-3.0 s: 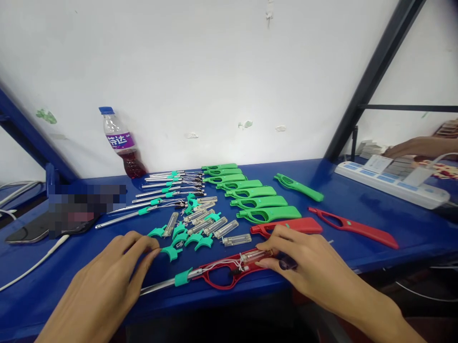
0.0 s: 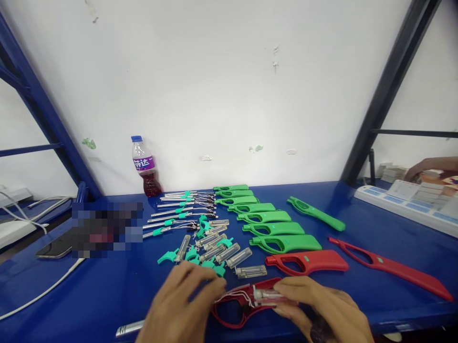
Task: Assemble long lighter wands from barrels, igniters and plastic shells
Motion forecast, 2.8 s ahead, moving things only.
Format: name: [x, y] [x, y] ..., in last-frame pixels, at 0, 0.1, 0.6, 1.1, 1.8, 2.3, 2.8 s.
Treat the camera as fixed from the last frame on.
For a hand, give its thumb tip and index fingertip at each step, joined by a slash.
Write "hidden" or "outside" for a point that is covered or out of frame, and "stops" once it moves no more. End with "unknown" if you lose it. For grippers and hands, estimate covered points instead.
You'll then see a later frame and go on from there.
metal barrel with teal collar and wired igniter: [136, 327] [189, 310] [189, 310] [203, 305] [184, 305] [190, 308] [185, 303]
clear fuel tank: [270, 295] [273, 294] [267, 261] [252, 274] stops
dark-handled screwdriver: [321, 330] [323, 327] [299, 277] [296, 286] [306, 322] stops
left hand: [210, 285]/[227, 284] [192, 271]/[201, 267] [170, 260]/[173, 258] [203, 303]/[213, 291] [194, 304]/[212, 305] [178, 323]/[221, 299] [201, 303]/[217, 303]
right hand: [283, 307]/[283, 297] [283, 302]/[284, 292] [272, 263]/[273, 262] [265, 273]/[265, 268] [270, 313]/[268, 305] stops

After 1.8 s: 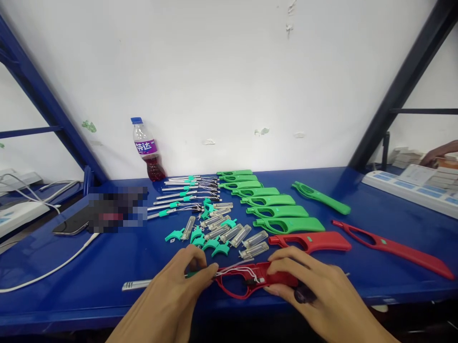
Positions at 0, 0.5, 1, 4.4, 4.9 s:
red open lighter shell half: [256, 278] [258, 279] [257, 279] [407, 232] [407, 243]
metal barrel with teal collar and wired igniter: [190, 276] [196, 279] [191, 275] [136, 230] [137, 229]
red lighter shell cover with sticker: [391, 248] [391, 248] [391, 248] [391, 248] [403, 248]
left hand: [200, 276]/[217, 277] [185, 291]/[225, 272] [207, 275]/[222, 275] [155, 236]/[158, 225] [155, 236]/[158, 227]
right hand: [271, 284]/[269, 278] [270, 285]/[269, 281] [269, 283]/[268, 278] [448, 241]/[445, 232] unknown

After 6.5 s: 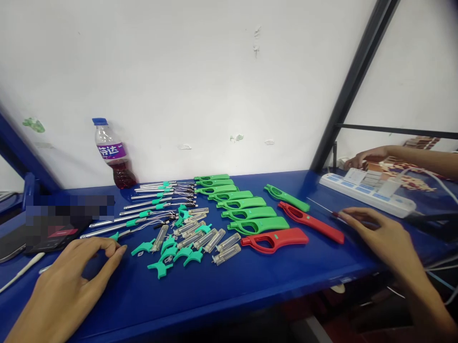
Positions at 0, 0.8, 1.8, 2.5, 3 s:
left hand: [120, 253]/[110, 252] [134, 253]/[114, 267] stops
right hand: [345, 215]/[349, 214] [338, 219]/[338, 220] stops

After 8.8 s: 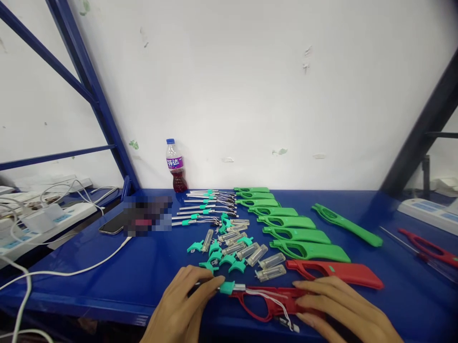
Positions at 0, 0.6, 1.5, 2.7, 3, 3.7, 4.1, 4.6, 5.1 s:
metal barrel with teal collar and wired igniter: [226, 288] [225, 289] [221, 290] [216, 292] [216, 291] stops
left hand: [205, 287]/[224, 278] [209, 291]/[225, 278] [219, 293]/[225, 287] [214, 293]/[225, 299] [216, 294]/[226, 294] [214, 292]/[234, 282] [211, 292]/[233, 281] [208, 291]/[234, 280] [207, 289]/[232, 286]

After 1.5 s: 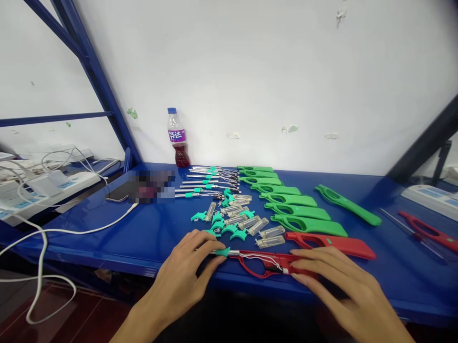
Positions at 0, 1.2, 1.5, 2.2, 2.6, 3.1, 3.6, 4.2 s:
left hand: [220, 254]/[226, 250] [216, 254]/[226, 259] [218, 255]/[227, 256] [215, 254]/[235, 246] [212, 253]/[234, 245] [210, 253]/[235, 245] [209, 251]/[233, 250] [196, 256]/[233, 248]

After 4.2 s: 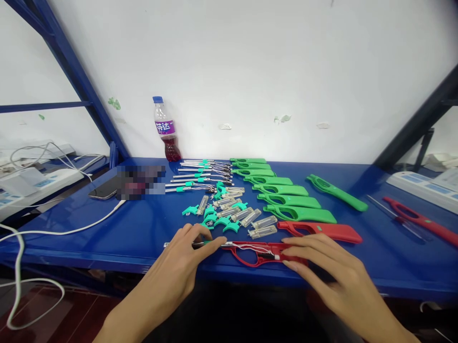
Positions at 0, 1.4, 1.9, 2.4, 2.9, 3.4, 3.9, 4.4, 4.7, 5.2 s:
left hand: [188, 251]/[226, 240] [183, 254]/[226, 240] [186, 255]/[225, 238] [184, 258]/[225, 238] [186, 253]/[225, 239] [186, 254]/[225, 239] [185, 255]/[225, 240] [185, 256]/[226, 241] [189, 251]/[224, 231] [206, 246]/[226, 243]
right hand: [291, 262]/[285, 257] [289, 263]/[284, 256] [290, 263]/[284, 257] [291, 264]/[284, 255] [274, 249]/[265, 234] [274, 245]/[267, 245] [281, 263]/[272, 263] [284, 262]/[274, 265] [278, 260]/[272, 263] [276, 257]/[269, 255]

